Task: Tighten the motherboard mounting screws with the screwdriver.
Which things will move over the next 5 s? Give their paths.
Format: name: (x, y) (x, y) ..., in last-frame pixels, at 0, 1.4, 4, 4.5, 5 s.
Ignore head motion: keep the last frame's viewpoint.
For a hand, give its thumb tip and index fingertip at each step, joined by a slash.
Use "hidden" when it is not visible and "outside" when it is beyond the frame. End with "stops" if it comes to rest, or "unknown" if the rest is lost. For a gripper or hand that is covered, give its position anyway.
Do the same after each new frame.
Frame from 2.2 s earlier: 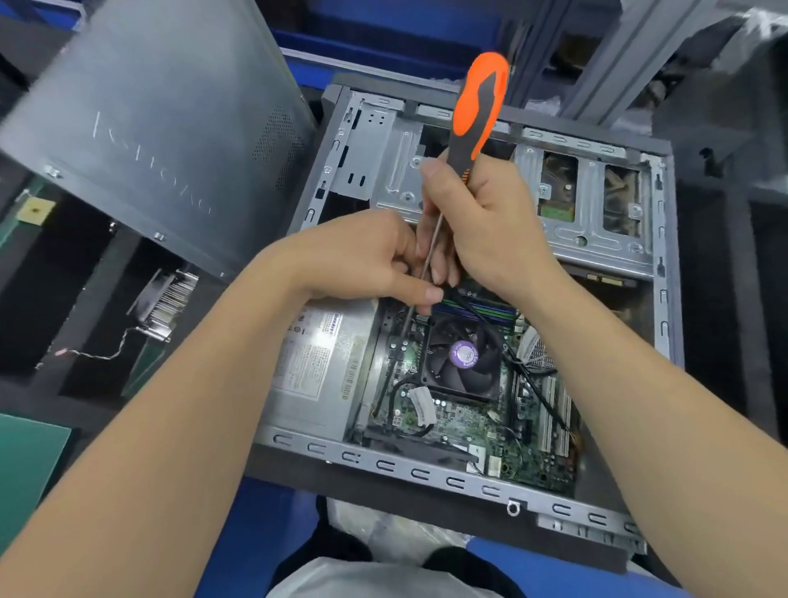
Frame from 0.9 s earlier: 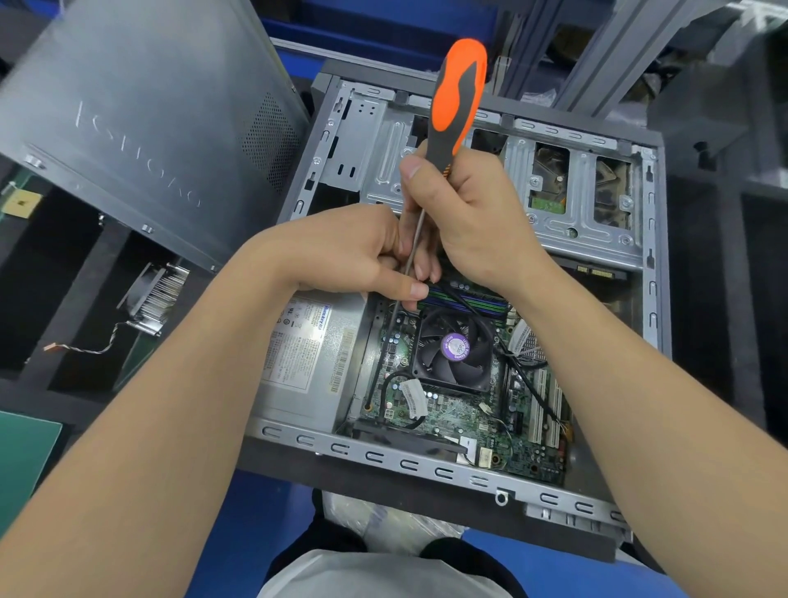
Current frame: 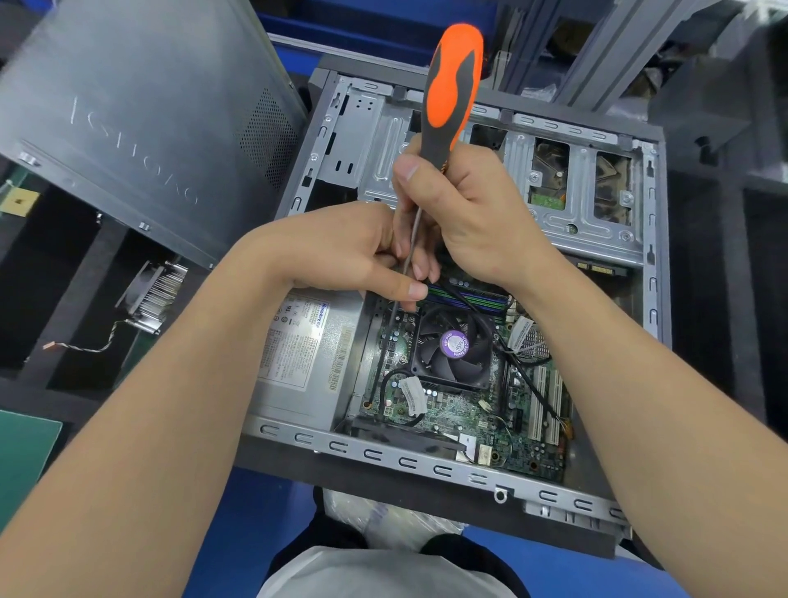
orange and black screwdriver: (441, 123) (388, 220) (369, 324) (392, 295) (372, 323)
left hand: (427, 294)/(427, 288) (381, 365)/(410, 334) (428, 360)/(404, 359) (390, 349)/(460, 325) (436, 354)/(430, 347)
right hand: (391, 165)/(403, 205) (342, 293)/(360, 259) (171, 183)/(368, 207) unknown

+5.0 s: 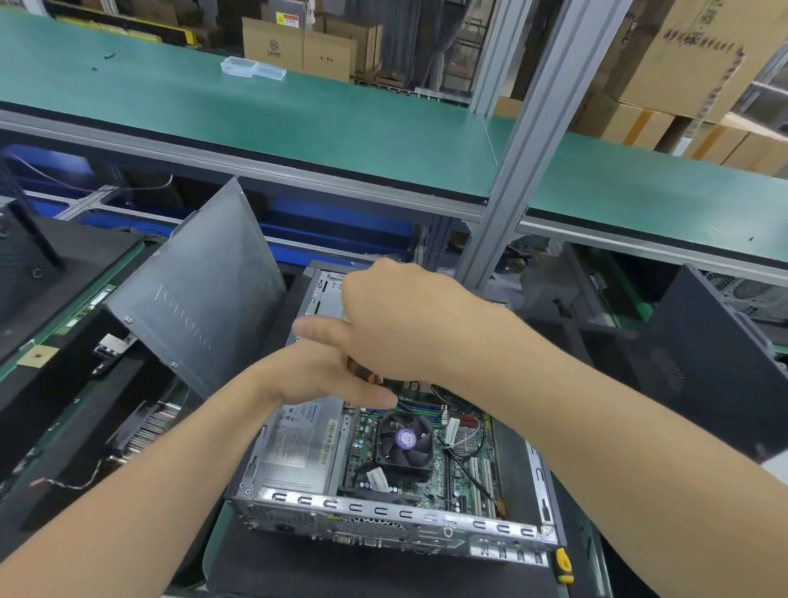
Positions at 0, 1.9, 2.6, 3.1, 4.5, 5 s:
orange and black screwdriver: (367, 374) (361, 343) (371, 354) (358, 364) (401, 264) (539, 208)
left hand: (394, 397)/(391, 389) (368, 391)/(374, 374) (364, 388)/(394, 365) (369, 389)/(367, 367) (356, 354)/(370, 360) (406, 423)/(399, 402)
right hand: (295, 322)/(372, 328) (325, 356)/(347, 341) (333, 352)/(350, 335) (292, 327)/(359, 317) (378, 278)/(383, 295) (505, 217)/(503, 239)

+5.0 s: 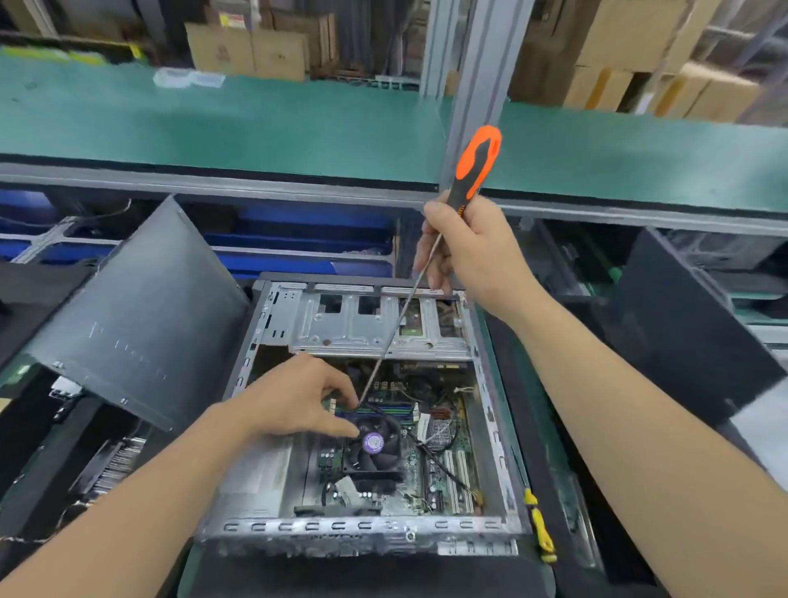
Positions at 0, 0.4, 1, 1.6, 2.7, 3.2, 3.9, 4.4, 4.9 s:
orange and black screwdriver: (461, 194) (489, 207) (440, 301) (479, 277) (475, 296) (449, 298) (451, 322) (443, 306) (444, 310)
left hand: (362, 430)/(356, 408) (360, 393)/(355, 403) (417, 403)/(429, 407) (405, 407)/(409, 413) (393, 407)/(413, 420) (415, 390)/(431, 388) (458, 366)/(465, 373) (458, 333)/(461, 326) (465, 332)/(442, 333)
right hand: (428, 208)/(430, 230) (460, 219)/(457, 243) (421, 301)/(429, 326) (460, 269)/(462, 282) (456, 291)/(459, 307) (431, 313)/(439, 326) (424, 249)/(457, 252) (422, 301)/(434, 294) (443, 317)/(427, 307)

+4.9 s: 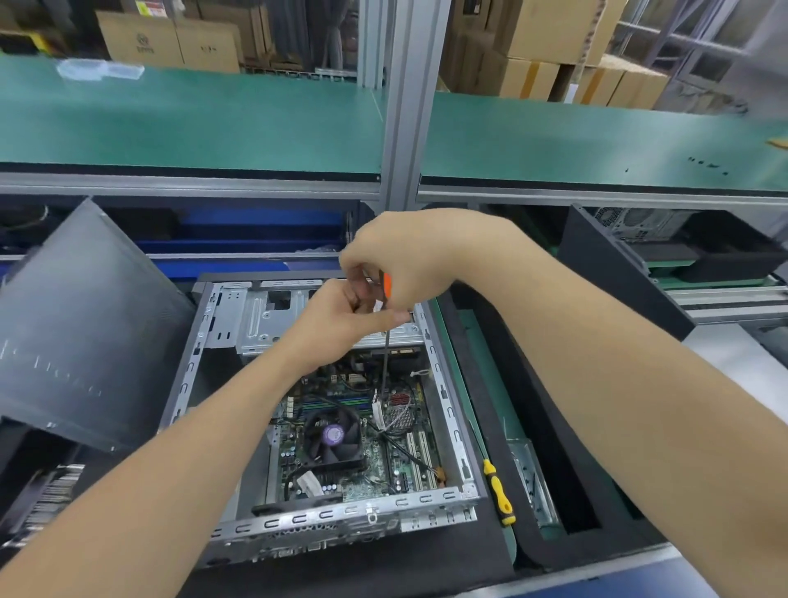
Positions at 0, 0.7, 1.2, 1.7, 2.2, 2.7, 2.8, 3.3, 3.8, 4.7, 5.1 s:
orange and black screwdriver: (387, 293) (395, 287) (401, 303) (399, 304) (403, 296) (403, 292) (403, 286) (406, 312) (401, 300) (399, 300) (403, 294)
left hand: (408, 313)/(388, 317) (414, 306)/(407, 307) (420, 318)/(393, 317) (420, 314)/(410, 313) (412, 318)/(361, 321) (421, 308)/(402, 296) (421, 307)/(405, 303) (415, 316)/(398, 318) (423, 304)/(399, 298) (422, 307)/(395, 302) (409, 308)/(405, 305)
right hand: (385, 300)/(368, 292) (404, 280)/(390, 286) (365, 288)/(396, 280) (386, 295)/(390, 290) (404, 293)/(386, 295) (390, 290)/(393, 276) (410, 292)/(398, 287) (388, 292)/(388, 286) (387, 273)/(395, 271) (359, 258)/(397, 255) (407, 286)/(387, 281)

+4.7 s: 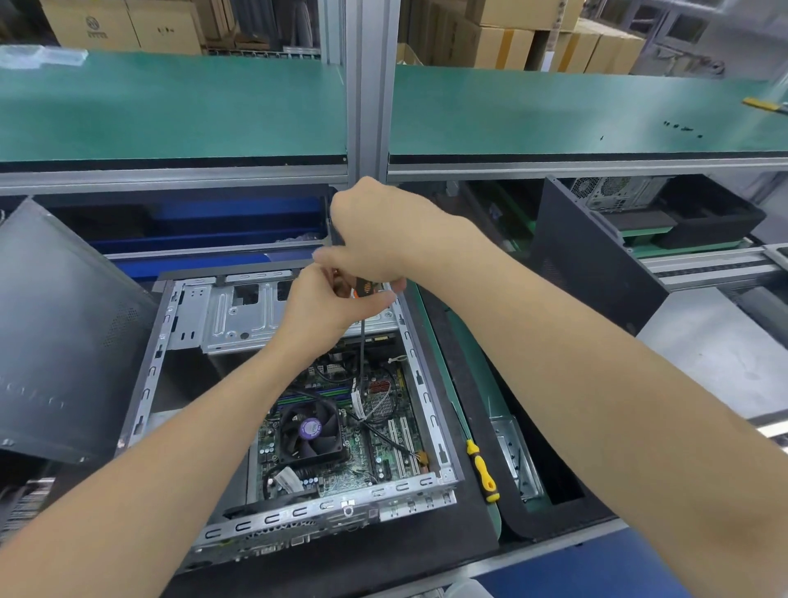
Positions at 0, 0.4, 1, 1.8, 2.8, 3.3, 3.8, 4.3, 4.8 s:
orange and black screwdriver: (363, 287) (366, 281) (354, 257) (387, 229) (376, 258) (396, 271) (403, 271) stops
left hand: (390, 293)/(360, 289) (374, 295)/(371, 292) (376, 308)/(349, 291) (361, 397)/(359, 388) (348, 376)/(349, 381) (394, 343)/(399, 343) stops
right hand: (316, 245)/(354, 240) (369, 273)/(347, 268) (327, 273)/(363, 281) (370, 252)/(381, 290) (371, 278)/(392, 306) (383, 287)/(401, 316) stops

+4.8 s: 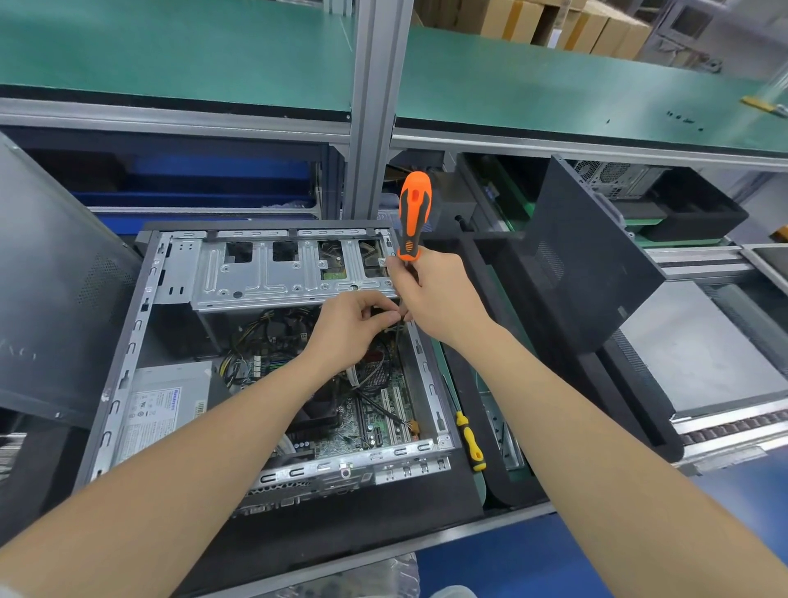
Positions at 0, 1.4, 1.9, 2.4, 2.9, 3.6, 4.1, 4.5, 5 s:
orange and black screwdriver: (411, 238) (406, 246) (410, 244) (412, 243) (407, 247) (398, 253) (394, 244) (404, 235) (406, 239)
left hand: (394, 310)/(395, 311) (394, 309)/(394, 313) (394, 307)/(395, 310) (394, 307)/(395, 311) (394, 312)/(394, 316) (398, 315)/(402, 313) (398, 313)/(398, 318) (410, 270)/(407, 266) (418, 270)/(397, 272)
right hand: (394, 256)/(407, 283) (388, 263)/(406, 289) (391, 263)/(404, 287) (393, 261)/(405, 287) (385, 270)/(405, 294) (375, 291)/(384, 281) (355, 194)/(411, 215) (386, 246)/(395, 235) (376, 242)/(393, 225)

